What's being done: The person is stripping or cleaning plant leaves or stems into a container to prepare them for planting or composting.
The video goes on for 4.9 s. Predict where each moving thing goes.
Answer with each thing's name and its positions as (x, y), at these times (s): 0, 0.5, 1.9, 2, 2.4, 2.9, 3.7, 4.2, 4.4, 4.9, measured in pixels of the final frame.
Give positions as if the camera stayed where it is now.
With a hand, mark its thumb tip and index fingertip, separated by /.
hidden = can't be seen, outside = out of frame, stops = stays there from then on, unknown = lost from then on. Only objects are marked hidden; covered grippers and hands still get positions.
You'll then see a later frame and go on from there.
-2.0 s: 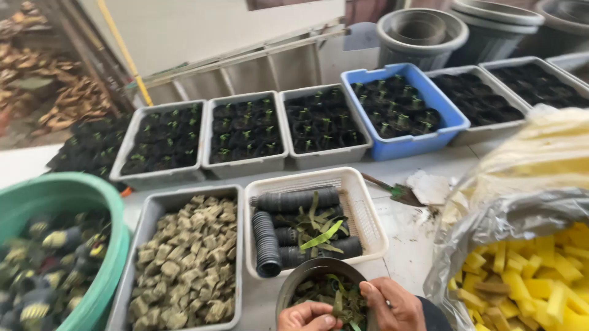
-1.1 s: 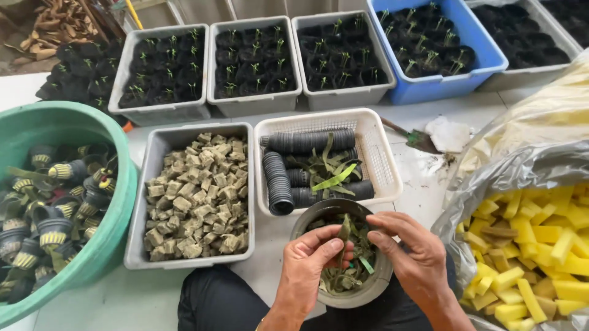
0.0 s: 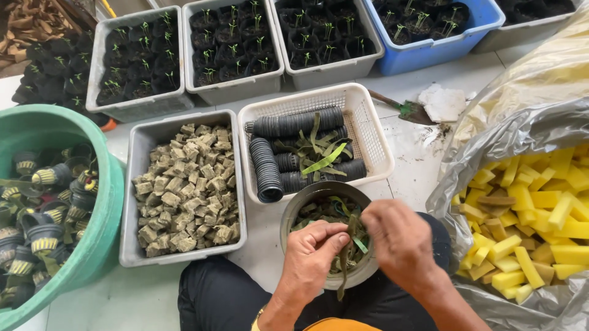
narrow olive-green strip: (346, 250) (348, 235) (336, 208) (335, 207) (339, 205) (341, 201) (324, 205) (331, 209) (327, 208) (324, 200)
left hand: (346, 237)/(349, 230) (348, 234)/(352, 223) (333, 211)/(336, 207) (330, 207)/(333, 204) (329, 206)/(334, 204) (334, 209)/(337, 205) (315, 202)/(315, 200) (323, 208)/(327, 204) (323, 207)/(330, 210) (327, 199)/(337, 202)
right hand: (366, 218)/(369, 213) (359, 212)/(360, 209) (358, 205)/(356, 197) (350, 215)/(349, 203) (359, 205)/(356, 203) (347, 217)/(347, 208) (347, 227)/(349, 223) (345, 220)/(345, 210) (351, 222)/(351, 215) (340, 210)/(341, 205)

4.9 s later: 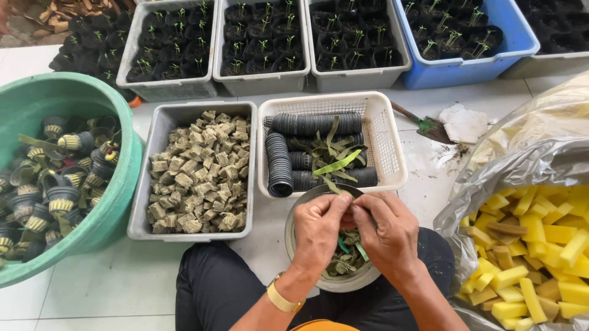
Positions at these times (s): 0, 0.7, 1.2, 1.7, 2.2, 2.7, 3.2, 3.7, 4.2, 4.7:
narrow olive-green strip: (342, 197) (334, 191) (331, 198) (343, 197) (337, 195) (331, 199) (335, 200) (333, 198) (334, 198) (361, 211)
left hand: (346, 196)/(355, 201) (333, 187)/(341, 194) (327, 190)/(335, 198) (334, 202)/(342, 203) (336, 201)/(339, 200) (327, 199)/(330, 197) (331, 199)/(335, 199) (328, 195)/(332, 194) (331, 195)/(335, 196) (358, 220)/(362, 214)
right hand: (357, 208)/(359, 203) (361, 226)/(365, 223) (347, 234)/(350, 230) (357, 217)/(357, 207) (364, 218)/(363, 211) (382, 216)/(375, 217) (364, 226)/(363, 227) (361, 235)/(362, 232) (350, 229)/(353, 223) (377, 205)/(376, 202)

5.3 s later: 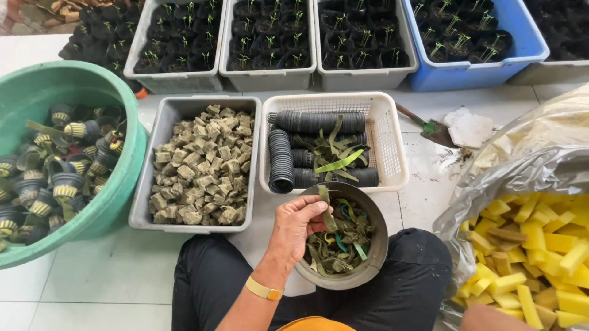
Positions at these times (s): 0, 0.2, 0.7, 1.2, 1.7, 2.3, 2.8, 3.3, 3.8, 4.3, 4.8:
narrow olive-green strip: (327, 210) (337, 209) (364, 214) (364, 225) (400, 195) (352, 154) (346, 161) stops
left hand: (321, 203)/(325, 199) (333, 205)/(337, 201) (362, 217)/(367, 212) (361, 231)/(364, 230) (344, 267)/(347, 266) (320, 218)/(322, 206) (297, 242)/(295, 230) (301, 241)/(300, 229) (315, 242)/(312, 222) (334, 247)/(333, 238) (337, 230)/(345, 231)

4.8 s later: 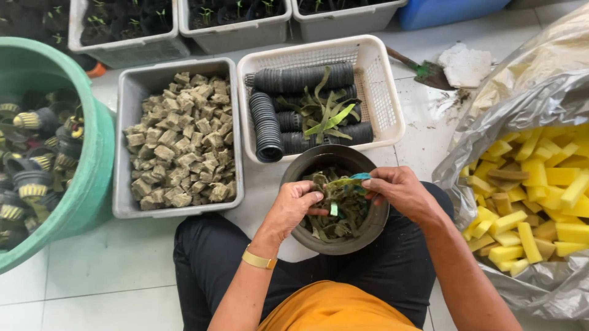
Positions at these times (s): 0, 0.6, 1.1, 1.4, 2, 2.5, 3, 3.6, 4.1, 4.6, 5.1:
wide olive-green strip: (339, 187) (347, 190) (348, 192) (349, 198) (339, 187) (336, 184) (346, 199) (343, 204) (344, 203) (349, 190) (345, 186)
left hand: (321, 192)/(329, 192) (330, 201)/(339, 202) (341, 201)/(339, 185) (325, 193)/(327, 188) (338, 186)/(340, 187) (330, 182)/(333, 183) (334, 194)/(339, 194) (331, 198)/(330, 189) (332, 190)/(335, 187) (348, 197)/(348, 189) (344, 193)/(343, 186)
right hand: (364, 183)/(362, 190) (360, 181)/(355, 178) (360, 190)/(351, 189) (373, 191)/(369, 194) (345, 191)/(347, 188) (345, 193)/(346, 186) (355, 197)/(358, 183) (380, 171)/(384, 170) (348, 190)/(347, 183) (362, 183)/(361, 180) (357, 192)/(353, 184)

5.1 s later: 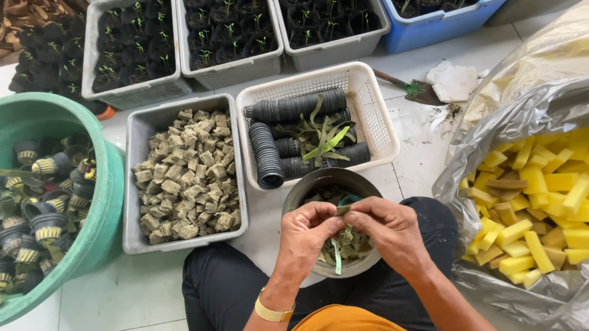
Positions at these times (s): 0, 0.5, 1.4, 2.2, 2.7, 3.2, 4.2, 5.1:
wide olive-green strip: (342, 211) (322, 203) (325, 204) (326, 202) (325, 198) (326, 204) (325, 208) (313, 205)
left hand: (341, 219)/(340, 211) (314, 205)/(320, 201) (316, 197)/(325, 203) (322, 203)/(330, 205) (317, 203)/(325, 200) (326, 211)/(329, 205) (322, 213)/(327, 208) (306, 206)/(311, 199)
right hand: (354, 217)/(350, 209) (366, 212)/(366, 213) (342, 223)/(343, 216) (337, 210)/(334, 195) (342, 211)/(344, 200) (348, 206)/(350, 193) (344, 219)/(346, 211) (347, 212)/(350, 199)

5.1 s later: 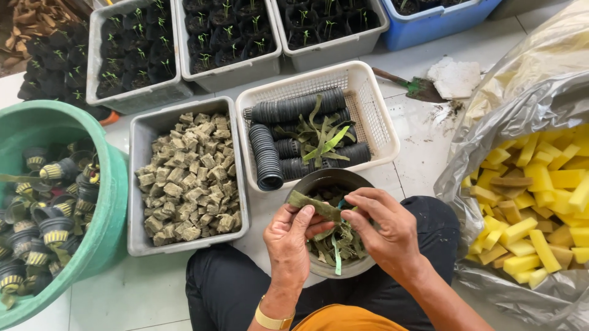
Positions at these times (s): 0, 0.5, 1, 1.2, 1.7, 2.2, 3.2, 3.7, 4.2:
wide olive-green strip: (315, 206) (315, 209) (320, 215) (326, 215) (324, 209) (313, 206) (357, 214) (352, 203) (351, 199)
left hand: (308, 207)/(313, 200) (317, 209)/(317, 203) (321, 217)/(324, 212) (328, 219)/(333, 212) (322, 212)/(326, 203) (304, 210)/(309, 197) (335, 233)/(346, 223) (343, 227)/(338, 199) (345, 230)/(341, 196)
right hand: (349, 212)/(352, 199) (355, 212)/(357, 209) (367, 203)/(367, 204) (355, 214)/(355, 206) (350, 219)/(355, 209) (367, 204)/(370, 204) (370, 201)/(361, 206) (356, 224)/(357, 213) (357, 225)/(356, 216)

